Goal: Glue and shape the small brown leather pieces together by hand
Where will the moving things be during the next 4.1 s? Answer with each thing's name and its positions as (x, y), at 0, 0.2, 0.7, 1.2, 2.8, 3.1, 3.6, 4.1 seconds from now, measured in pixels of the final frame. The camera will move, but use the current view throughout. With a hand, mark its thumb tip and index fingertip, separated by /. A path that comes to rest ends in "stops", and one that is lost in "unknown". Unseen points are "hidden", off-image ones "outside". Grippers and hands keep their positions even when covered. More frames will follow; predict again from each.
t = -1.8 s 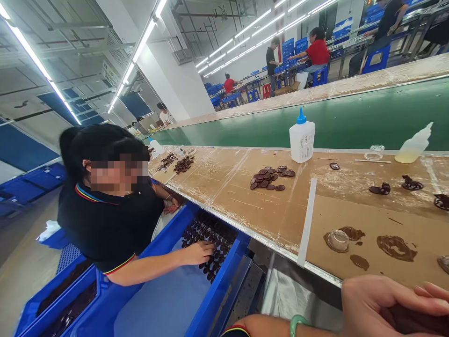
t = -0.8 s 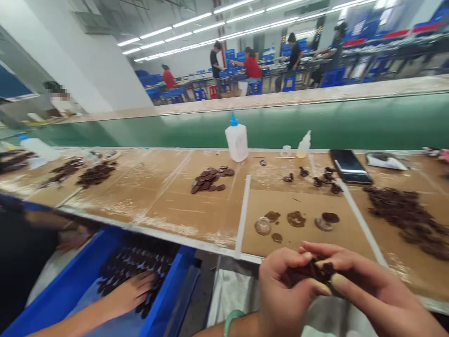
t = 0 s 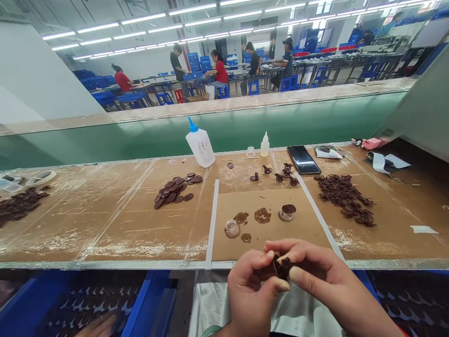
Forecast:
small brown figurine on oval base: (282, 267) (282, 269) (282, 250) (307, 173) (279, 177) stops
flat brown oval piece: hidden hidden hidden hidden (187, 212) (187, 205) (188, 214) (224, 242)
small brown animal figurine: hidden hidden hidden hidden hidden hidden (338, 191) (340, 220)
left hand: (290, 284)/(275, 264) (292, 287)/(276, 265) (275, 266)/(274, 243) (261, 242)/(261, 241) (189, 213)/(189, 211) (189, 206)/(187, 206) (191, 215)/(186, 213) (224, 240)/(218, 244)
right hand: (289, 267)/(288, 269) (291, 269)/(290, 271) (291, 248)/(288, 254) (309, 178)/(306, 180) unknown

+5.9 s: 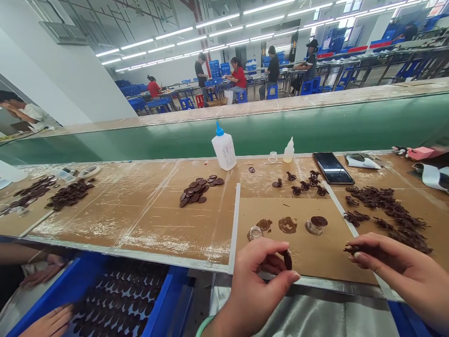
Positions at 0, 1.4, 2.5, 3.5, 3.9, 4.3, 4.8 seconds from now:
flat brown oval piece: (288, 260) hidden (293, 270) (293, 256) (297, 261) (337, 302) (353, 312)
small brown animal figurine: (352, 251) (301, 288) (306, 274) (315, 258) (322, 266) (354, 279) (363, 283)
left hand: (300, 277)/(291, 249) (301, 319)/(301, 279) (299, 284)/(289, 267) (294, 257)/(288, 271) (295, 266)/(298, 277) (324, 325)/(340, 323) outside/(377, 318)
right hand: (357, 254)/(347, 244) (319, 304)/(306, 312) (306, 278)/(305, 287) (300, 257)/(299, 266) (305, 257)/(302, 269) (351, 285)/(334, 287) (362, 294)/(346, 296)

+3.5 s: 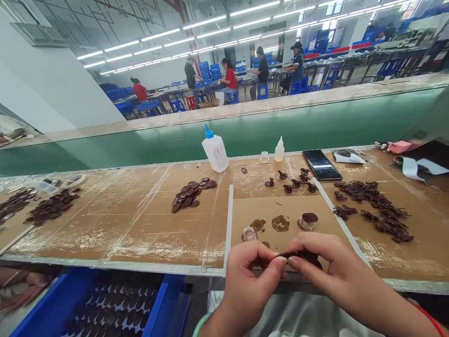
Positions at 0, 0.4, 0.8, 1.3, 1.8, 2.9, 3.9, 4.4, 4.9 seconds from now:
flat brown oval piece: (285, 256) (288, 260) (326, 300) (339, 308) (315, 277) (260, 233) (271, 241) (271, 247) (271, 250)
small brown animal figurine: (306, 256) (312, 263) (341, 274) (349, 279) (325, 264) (322, 239) (316, 209) (310, 212) (307, 212)
left hand: (286, 257)/(281, 271) (287, 266)/(290, 277) (313, 325)/(328, 321) outside/(359, 313) (330, 311)/(324, 291) (258, 238)/(254, 220) (274, 250)/(269, 234) (276, 265)/(268, 237) (279, 269)/(270, 239)
right hand: (291, 256)/(291, 266) (296, 256)/(294, 268) (339, 280)/(322, 284) (348, 289)/(333, 293) (313, 267)/(317, 280) (320, 240)/(307, 243) (315, 210)/(316, 212) (312, 215)/(313, 216) (309, 216)/(310, 218)

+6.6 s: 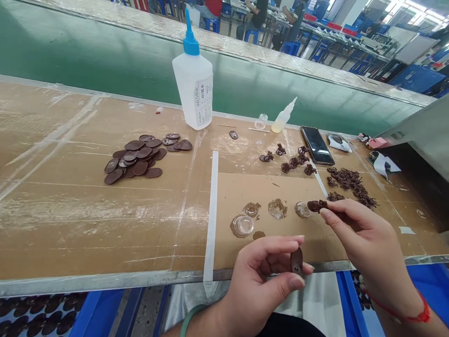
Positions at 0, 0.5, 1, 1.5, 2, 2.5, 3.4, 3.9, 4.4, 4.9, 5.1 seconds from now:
flat brown oval piece: (297, 261) (297, 261) (297, 260) (298, 261) (297, 260) (297, 260) (365, 307) (371, 320) (358, 307) (340, 295) (340, 293)
small brown animal figurine: (321, 205) (322, 205) (324, 205) (322, 199) (319, 202) (318, 202) (380, 274) (397, 294) (417, 229) (332, 199) (329, 200)
left hand: (307, 286)/(297, 249) (310, 285)/(299, 248) (309, 284)/(299, 248) (313, 287)/(304, 246) (311, 287)/(301, 248) (312, 287)/(301, 249) outside/(370, 291) outside/(384, 311) (372, 333)/(367, 295) (353, 319)/(344, 284) (355, 317)/(341, 281)
right hand: (325, 211)/(323, 210) (326, 212)/(322, 211) (328, 212)/(325, 209) (322, 205)/(321, 203) (322, 207)/(319, 205) (321, 208)/(318, 206) (379, 264)/(353, 264) (406, 303)/(371, 278) (412, 240)/(397, 235) (337, 202)/(330, 202) (334, 202)/(327, 203)

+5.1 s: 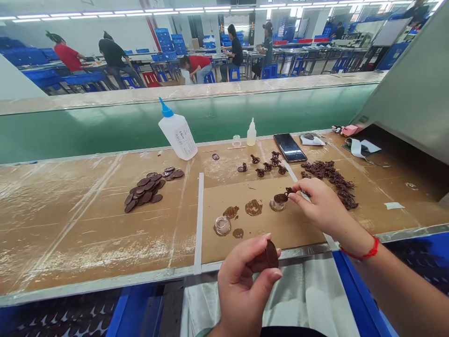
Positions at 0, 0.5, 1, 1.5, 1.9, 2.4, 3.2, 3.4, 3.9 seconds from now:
flat brown oval piece: (267, 256) (265, 255) (272, 260) (274, 265) (277, 266) (277, 267) (275, 266) (274, 264) (276, 261)
small brown animal figurine: (290, 192) (290, 191) (292, 245) (289, 256) (291, 262) (288, 269) (285, 268) (284, 267) (283, 263)
left hand: (280, 272)/(265, 246) (277, 272)/(263, 245) (284, 287)/(265, 249) (286, 293)/(267, 255) (292, 295)/(271, 254) (295, 297)/(271, 254) (292, 294)/(270, 256) (288, 292)/(268, 255) (285, 286)/(265, 254)
right hand: (291, 193)/(291, 195) (292, 192)/(292, 195) (295, 241)/(280, 233) (290, 259)/(282, 255) (294, 263)/(284, 259) (292, 270)/(281, 264) (285, 269)/(272, 275) (286, 267)/(274, 279) (287, 261)/(274, 268)

